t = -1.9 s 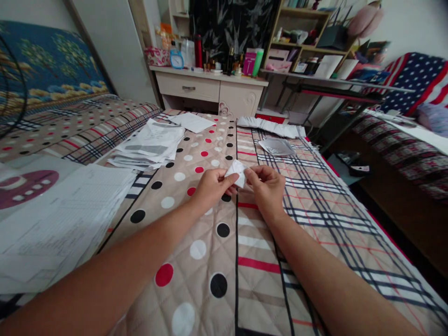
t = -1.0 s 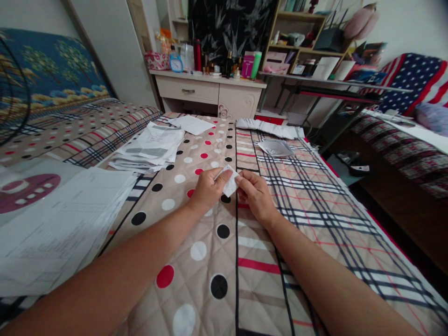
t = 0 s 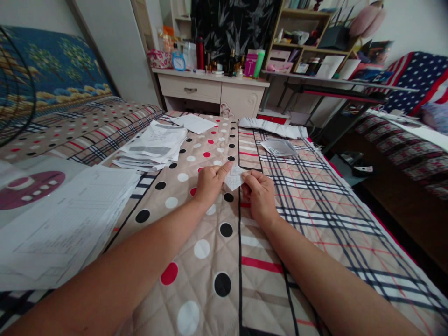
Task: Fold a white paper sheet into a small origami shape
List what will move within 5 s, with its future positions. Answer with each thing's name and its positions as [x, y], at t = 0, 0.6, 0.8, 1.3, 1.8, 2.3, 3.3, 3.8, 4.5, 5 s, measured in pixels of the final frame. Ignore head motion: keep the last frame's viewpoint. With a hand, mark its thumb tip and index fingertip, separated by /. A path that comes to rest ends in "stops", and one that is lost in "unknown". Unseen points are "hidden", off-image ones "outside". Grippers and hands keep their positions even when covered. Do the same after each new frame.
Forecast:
small white folded origami paper: [234, 176] [253, 168] [247, 170] [235, 174] [236, 178] stops
left hand: [231, 161]/[222, 182] [219, 159]/[220, 170] [237, 176]/[246, 163] [235, 171]/[234, 166] [238, 171]/[241, 171] [233, 175]/[239, 176] [230, 189]/[227, 185] [231, 185]/[228, 183] [231, 188]/[228, 182] [231, 188]/[238, 169]
right hand: [242, 174]/[247, 187] [261, 168]/[267, 178] [254, 170]/[260, 179] [242, 171]/[242, 173] [242, 174]/[243, 174] [243, 178]/[245, 182] [247, 185]/[247, 181] [244, 182]/[247, 180] [246, 185]/[247, 186] [239, 187]/[242, 175]

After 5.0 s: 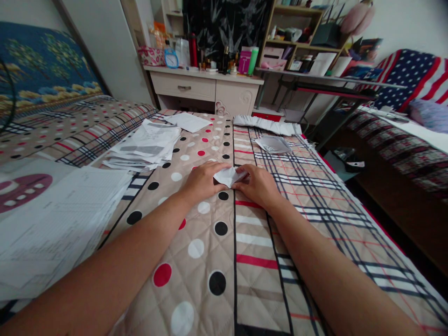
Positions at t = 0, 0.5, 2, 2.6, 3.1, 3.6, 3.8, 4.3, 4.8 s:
left hand: [225, 186]/[232, 167] [225, 186]/[229, 169] [231, 185]/[231, 169] [228, 183]/[228, 174] [230, 176]/[229, 178] [232, 177]/[229, 181] [233, 179]/[229, 182] [230, 180]/[227, 162] [234, 181]/[227, 166]
right hand: [234, 186]/[236, 173] [231, 189]/[237, 176] [236, 176]/[246, 178] [235, 182]/[240, 174] [236, 176]/[239, 180] [234, 177]/[240, 177] [234, 179]/[234, 175] [239, 177]/[239, 179] [236, 176]/[237, 179]

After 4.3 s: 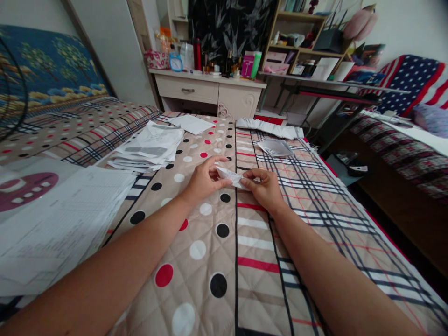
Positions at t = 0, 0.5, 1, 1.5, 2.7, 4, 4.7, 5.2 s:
small white folded origami paper: [230, 176] [229, 174] [228, 178] [230, 175] [235, 179] [223, 179] [236, 170] [242, 172]
left hand: [232, 182]/[230, 164] [237, 183]/[230, 168] [234, 174]/[226, 174] [209, 151]/[216, 164] [225, 171]/[228, 165] [230, 177]/[224, 175] [232, 168]/[226, 166] [238, 179]/[233, 179]
right hand: [241, 180]/[241, 181] [238, 179]/[240, 181] [232, 180]/[237, 185] [235, 179]/[237, 182] [233, 176]/[237, 181] [231, 181]/[232, 181] [245, 167]/[246, 167] [252, 166]/[253, 176]

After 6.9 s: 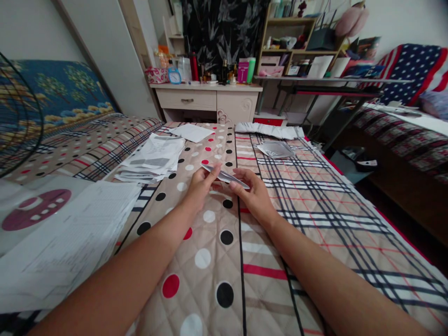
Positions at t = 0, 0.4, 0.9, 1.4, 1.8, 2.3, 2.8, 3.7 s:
small white folded origami paper: [226, 177] [233, 181] [232, 179] [233, 178] [246, 189] [269, 157] [282, 151] [277, 150]
left hand: [221, 165]/[222, 165] [231, 182]/[229, 173] [219, 178]/[221, 176] [224, 174]/[225, 183] [201, 159]/[216, 165] [206, 160]/[220, 169] [209, 161]/[221, 171] [213, 162]/[223, 174]
right hand: [229, 184]/[232, 173] [244, 175]/[242, 178] [247, 175]/[246, 177] [245, 176]/[244, 177] [253, 172]/[256, 169] [258, 171]/[258, 169] [300, 155]/[298, 154] [294, 152]/[299, 152]

